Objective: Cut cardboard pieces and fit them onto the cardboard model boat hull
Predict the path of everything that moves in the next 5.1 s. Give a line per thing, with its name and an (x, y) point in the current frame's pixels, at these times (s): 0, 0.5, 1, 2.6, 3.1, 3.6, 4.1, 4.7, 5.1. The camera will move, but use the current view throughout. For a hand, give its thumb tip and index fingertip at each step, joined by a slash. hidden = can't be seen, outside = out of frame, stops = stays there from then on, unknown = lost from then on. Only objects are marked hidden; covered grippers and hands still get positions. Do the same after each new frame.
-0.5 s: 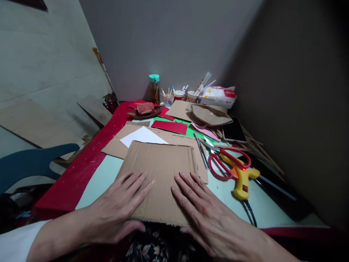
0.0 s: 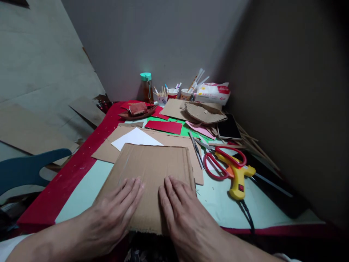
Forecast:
brown cardboard sheet with blue print: (152, 182) (152, 179) (151, 162) (144, 168) (148, 162) (151, 157) (154, 152) (154, 151) (153, 148)
left hand: (121, 216)/(151, 196) (121, 209)/(149, 186) (116, 174)/(129, 165) (106, 173)/(123, 169) unknown
right hand: (164, 229)/(158, 188) (174, 217)/(166, 198) (178, 168)/(173, 175) unknown

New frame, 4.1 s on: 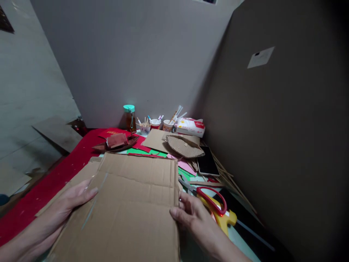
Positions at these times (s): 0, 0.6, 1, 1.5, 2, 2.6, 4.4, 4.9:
brown cardboard sheet with blue print: (128, 207) (129, 201) (128, 195) (130, 192) (127, 207) (127, 200) (126, 202) (130, 199)
red-brown model boat: (116, 143) (116, 143) (116, 143) (116, 144) (129, 160) (134, 208) stops
left hand: (101, 187)/(102, 172) (107, 185)/(115, 178) (106, 186)/(115, 180) (105, 186)/(113, 179) (104, 182)/(105, 178) (96, 180)/(105, 174) (105, 186)/(108, 173) (106, 192)/(110, 172)
right hand: (166, 209)/(164, 204) (162, 150)/(161, 154) (135, 138)/(136, 136) (131, 139)/(132, 139) (155, 154)/(157, 157) (164, 203)/(169, 209) (167, 203)/(162, 215) (162, 206)/(164, 214)

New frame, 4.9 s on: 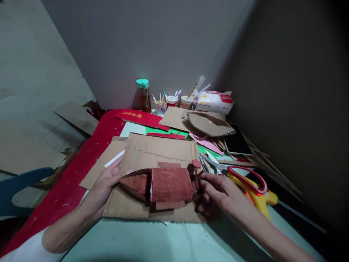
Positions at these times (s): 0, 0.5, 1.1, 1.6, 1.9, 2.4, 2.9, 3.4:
brown cardboard sheet with blue print: (158, 175) (157, 191) (147, 196) (158, 214) (172, 195) (192, 204) (171, 246) (171, 233)
red-brown model boat: (164, 185) (170, 136) (159, 130) (164, 132) stops
left hand: (136, 168)/(134, 150) (132, 174)/(139, 156) (115, 175)/(129, 155) (122, 181)/(137, 155) (123, 175)/(130, 148) (100, 201)/(109, 179) outside/(136, 254) (106, 259)/(145, 240)
right hand: (194, 183)/(195, 189) (195, 142)/(193, 147) (188, 128)/(186, 133) (205, 183)/(200, 171) (225, 200)/(210, 180) (241, 220)/(217, 195) outside/(201, 242) outside/(199, 233)

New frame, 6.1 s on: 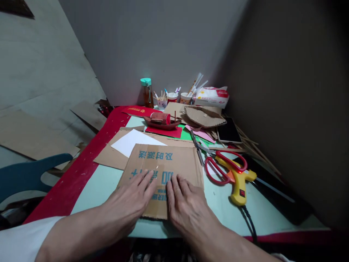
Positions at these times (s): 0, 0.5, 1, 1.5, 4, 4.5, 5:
brown cardboard sheet with blue print: (161, 178) (160, 175) (161, 170) (145, 186) (133, 150) (139, 148) (132, 160)
silver utility knife: (197, 149) (197, 149) (197, 149) (197, 149) (197, 149) (197, 149) (188, 139)
red-handled scissors: (220, 164) (220, 164) (220, 164) (220, 164) (220, 159) (231, 157) (232, 161)
left hand: (134, 205)/(156, 181) (137, 201)/(159, 183) (127, 194)/(155, 186) (116, 179)/(138, 177) (128, 155)/(118, 135) (129, 156)/(129, 143) (118, 162)/(122, 148)
right hand: (173, 198)/(166, 180) (171, 193)/(165, 182) (181, 196)/(171, 189) (191, 193)/(171, 191) (223, 176)/(215, 170) (232, 169)/(222, 162) (198, 154)/(190, 151)

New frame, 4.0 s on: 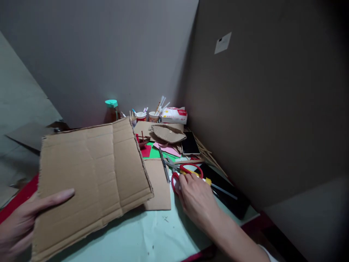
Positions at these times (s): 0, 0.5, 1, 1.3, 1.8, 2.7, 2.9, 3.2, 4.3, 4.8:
brown cardboard sheet with blue print: (93, 182) (101, 178) (92, 194) (92, 226) (117, 234) (115, 237) (116, 234) (117, 236) (124, 210) (129, 209)
silver utility knife: (165, 166) (165, 166) (155, 157) (165, 164) (171, 185) (175, 187) stops
red-handled scissors: (183, 172) (191, 168) (192, 172) stops
left hand: (83, 191)/(74, 167) (86, 191)/(90, 173) (69, 203)/(79, 182) (60, 212)/(85, 193) (105, 248)/(126, 211) outside/(106, 257) unknown
right hand: (185, 187)/(180, 183) (192, 179)/(185, 174) (165, 170)/(158, 168) (171, 174)/(170, 166) (181, 199)/(173, 192) (158, 258)/(143, 251) (160, 254)/(143, 249) (161, 253)/(144, 248) (154, 241)/(143, 244) (149, 221)/(155, 218)

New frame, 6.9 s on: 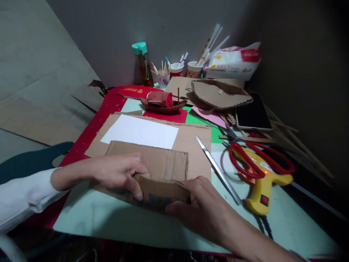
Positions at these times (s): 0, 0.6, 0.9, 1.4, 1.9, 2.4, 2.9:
brown cardboard sheet with blue print: (147, 175) (139, 180) (136, 180) (138, 177) (136, 178) (138, 178) (142, 179)
silver utility knife: (219, 170) (219, 170) (219, 170) (219, 170) (219, 170) (214, 167) (214, 221)
left hand: (143, 201)/(137, 194) (153, 186)/(148, 178) (140, 194)/(166, 195) (147, 208)/(166, 185) (154, 191)/(166, 183) (159, 180)/(163, 166) (156, 177)/(158, 169)
right hand: (172, 204)/(175, 206) (173, 197)/(180, 174) (174, 193)/(179, 176) (164, 238)/(160, 209) (220, 199)/(204, 179) (236, 196)/(223, 184) (237, 249)/(224, 246)

